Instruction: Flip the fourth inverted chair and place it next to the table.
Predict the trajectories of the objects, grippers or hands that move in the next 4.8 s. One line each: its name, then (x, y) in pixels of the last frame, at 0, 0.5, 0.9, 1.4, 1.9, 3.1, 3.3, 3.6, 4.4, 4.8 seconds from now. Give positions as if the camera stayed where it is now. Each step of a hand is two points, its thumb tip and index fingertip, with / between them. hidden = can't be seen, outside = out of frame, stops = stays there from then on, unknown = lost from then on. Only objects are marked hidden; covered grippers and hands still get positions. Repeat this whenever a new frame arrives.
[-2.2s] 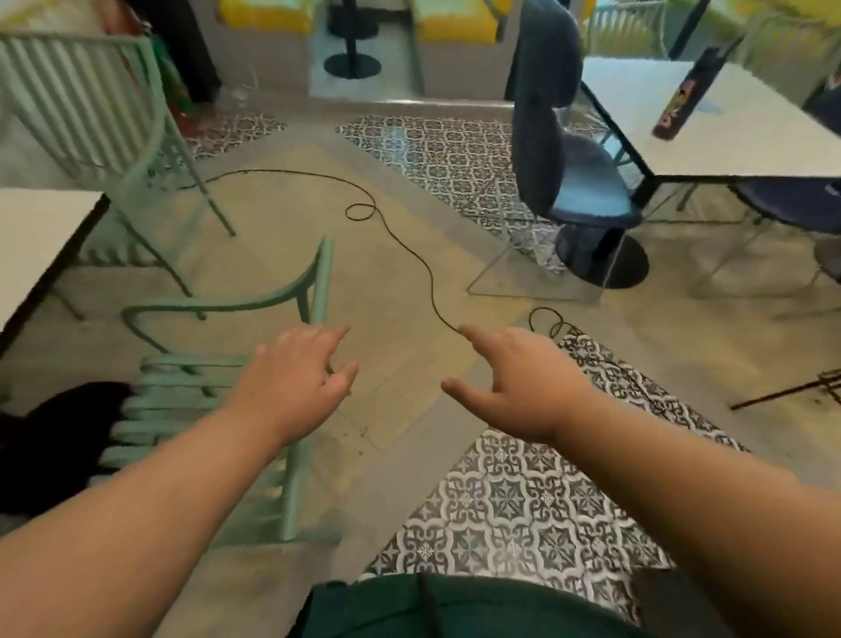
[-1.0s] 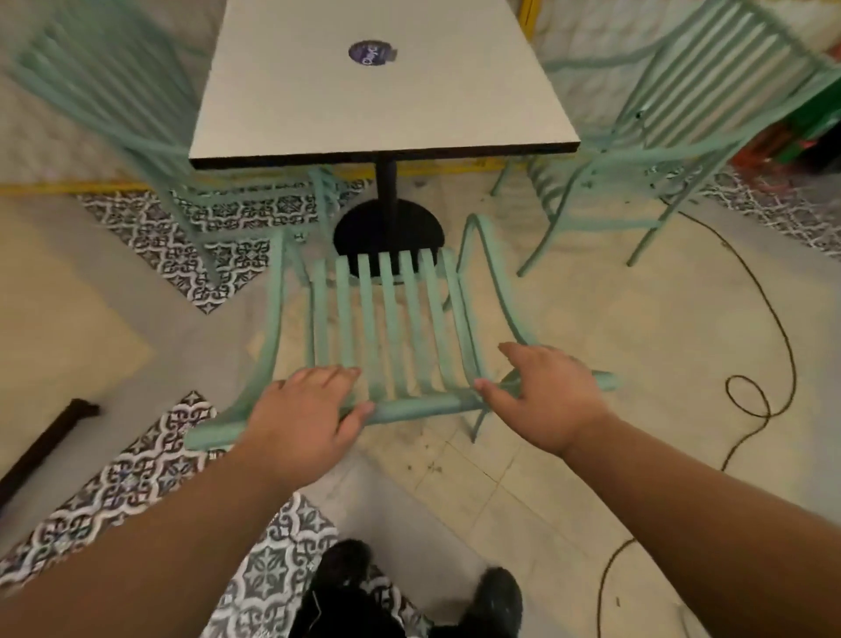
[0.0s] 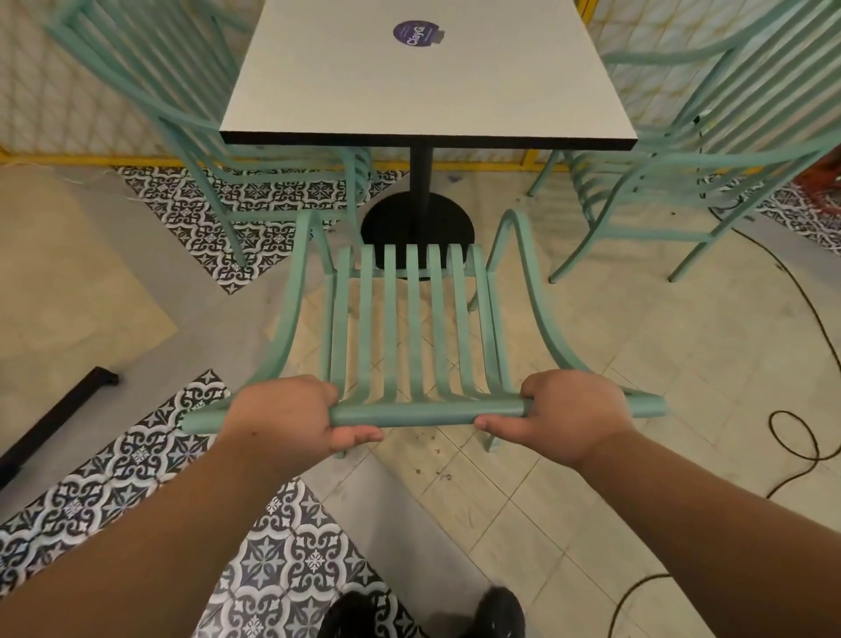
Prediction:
mint green slatted armchair: (414, 345) (418, 320) (419, 300) (417, 272) (412, 259) (423, 253) stops
left hand: (384, 434)/(322, 424) (391, 387)/(334, 379) (390, 351)/(334, 347) (387, 302)/(332, 302) (385, 284)/(334, 288) (350, 216)/(331, 169) (349, 220)/(332, 156) (380, 212)/(369, 131) outside outside
right hand: (475, 424)/(533, 420) (476, 376)/(535, 380) (469, 342)/(530, 351) (460, 294)/(520, 306) (456, 277)/(515, 290) (481, 222)/(521, 191) (504, 221)/(547, 187) (580, 252)/(622, 199) outside outside

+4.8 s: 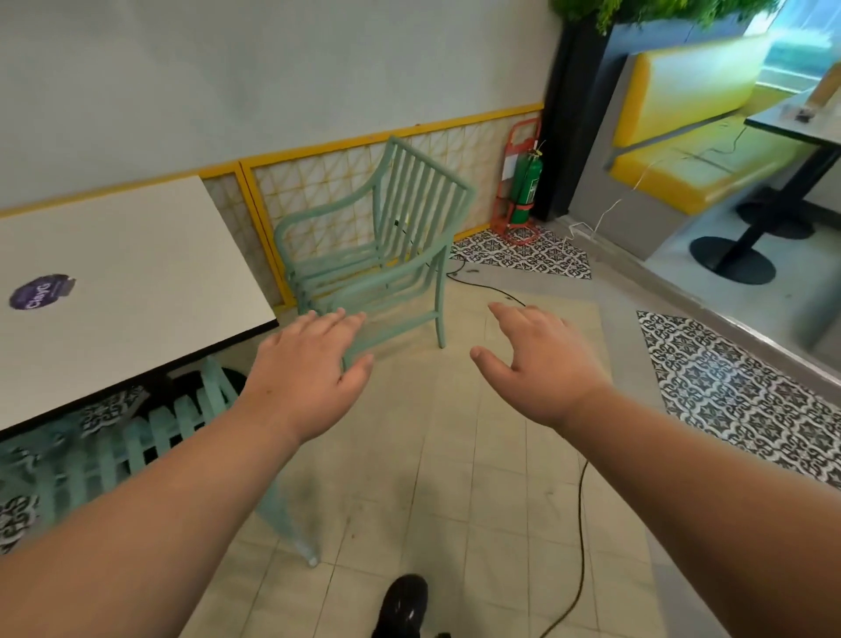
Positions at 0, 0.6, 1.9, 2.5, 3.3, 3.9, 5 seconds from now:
mint green slatted armchair: (374, 257) (374, 257) (374, 257) (374, 257) (374, 257) (372, 260) (317, 276)
left hand: (371, 353)/(361, 313) (449, 214)/(439, 193) (449, 130)/(430, 125) (429, 131)/(404, 138) (437, 158)/(427, 179) (426, 157)/(435, 184) (372, 171)/(383, 196)
right hand: (476, 346)/(495, 302) (508, 208)/(516, 188) (481, 111)/(470, 103) (433, 130)/(419, 127) (412, 152)/(397, 167) (403, 153)/(402, 153) (346, 170)/(351, 169)

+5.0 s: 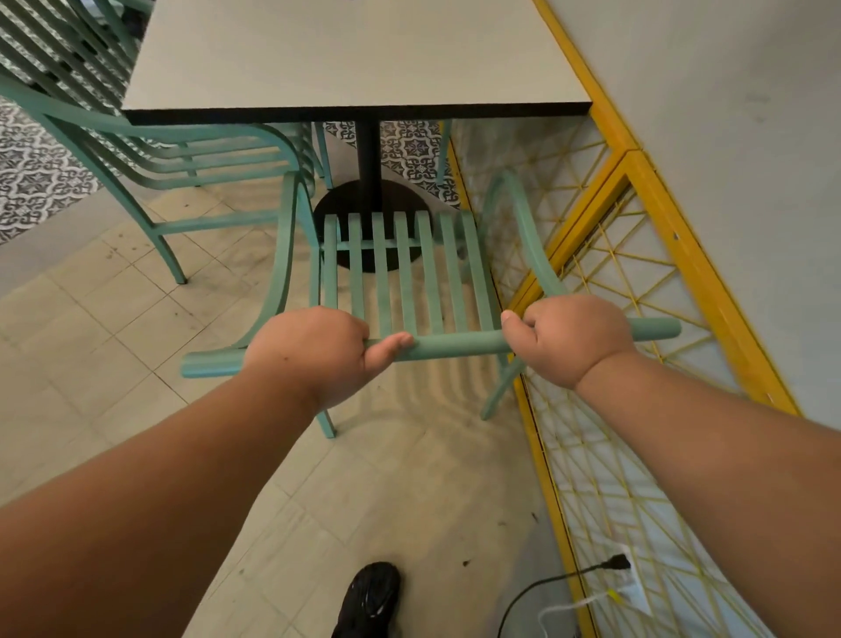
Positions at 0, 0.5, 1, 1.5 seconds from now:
mint green slatted armchair: (407, 300) (406, 270) (407, 251) (407, 243)
left hand: (415, 341)/(347, 366) (417, 292)/(351, 322) (421, 257)/(358, 288) (429, 250)/(369, 287)
right hand: (506, 306)/(546, 342) (501, 265)/(541, 301) (501, 234)/(538, 267) (504, 226)/(541, 260)

